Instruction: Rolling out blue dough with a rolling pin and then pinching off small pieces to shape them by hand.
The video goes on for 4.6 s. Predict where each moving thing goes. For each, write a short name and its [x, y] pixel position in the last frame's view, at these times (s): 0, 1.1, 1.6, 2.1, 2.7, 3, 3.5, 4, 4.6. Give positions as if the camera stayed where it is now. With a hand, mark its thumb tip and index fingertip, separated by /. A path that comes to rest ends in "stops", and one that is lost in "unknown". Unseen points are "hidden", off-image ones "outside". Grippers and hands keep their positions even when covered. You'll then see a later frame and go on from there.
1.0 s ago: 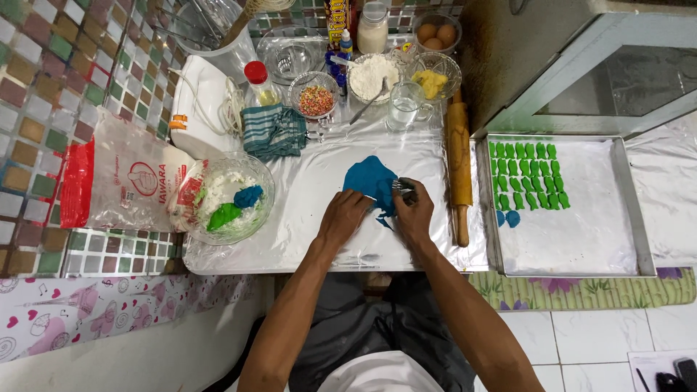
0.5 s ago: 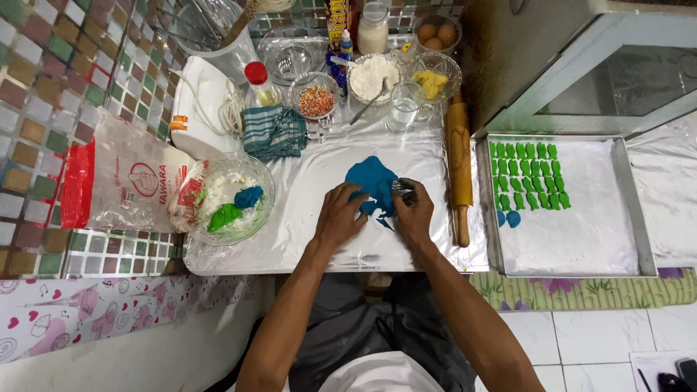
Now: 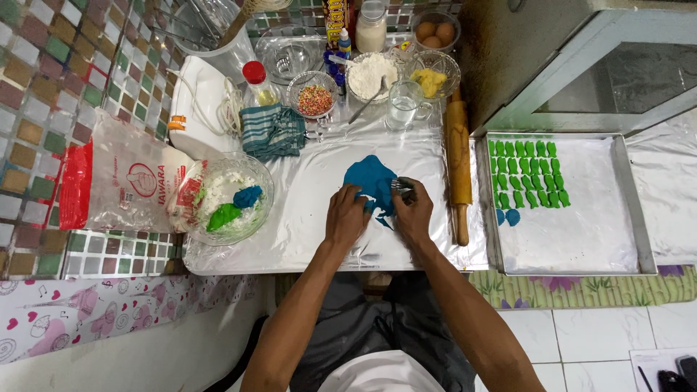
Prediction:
small blue dough cutout: [369, 205] [354, 197] [382, 202] [417, 198] [517, 191] [532, 202] [539, 206] [538, 209] [528, 212]
small metal cookie cutter: [403, 189] [387, 197] [361, 203] [331, 188] [343, 198] [343, 201] [344, 202] [342, 198] [359, 189]
left hand: [368, 209]/[366, 201] [358, 205]/[351, 192] [370, 208]/[368, 192] [338, 184]/[340, 179] [348, 194]/[349, 190] [350, 197]/[351, 192] [350, 199]/[352, 193] [349, 194]/[352, 190] [365, 187]/[363, 180]
right hand: [395, 191]/[401, 178] [377, 204]/[382, 188] [377, 204]/[376, 201] [421, 206]/[423, 198] [519, 195]/[520, 191] [538, 207]/[537, 201] [539, 210]/[539, 203] [541, 213]/[539, 203] [531, 221]/[530, 212]

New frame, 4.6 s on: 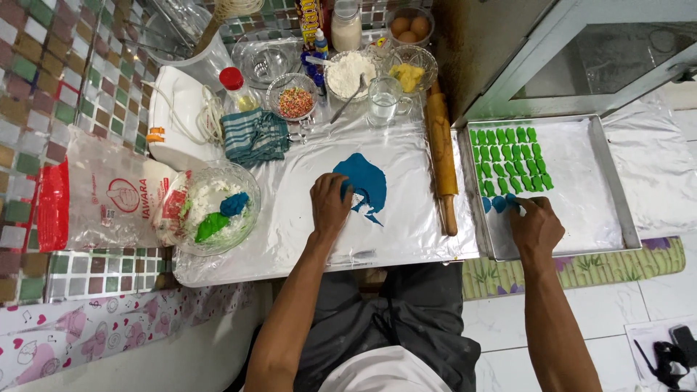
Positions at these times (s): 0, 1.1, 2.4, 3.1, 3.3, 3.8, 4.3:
small blue dough cutout: [512, 199] [511, 200] hidden [495, 204] [495, 204] [495, 204] hidden
metal baking tray with dough shapes: [548, 186] [548, 186] [544, 188] [532, 191] [528, 192] [524, 191] [520, 191]
wooden rolling pin: [441, 151] [441, 151] [441, 151] [441, 152] [437, 152] [432, 153] [421, 151]
right hand: [516, 208]/[514, 199] [514, 206]/[516, 199] [470, 197]/[476, 187] [458, 198]/[462, 188] [454, 198]/[458, 187] [450, 200]/[454, 189] [446, 191]/[451, 179]

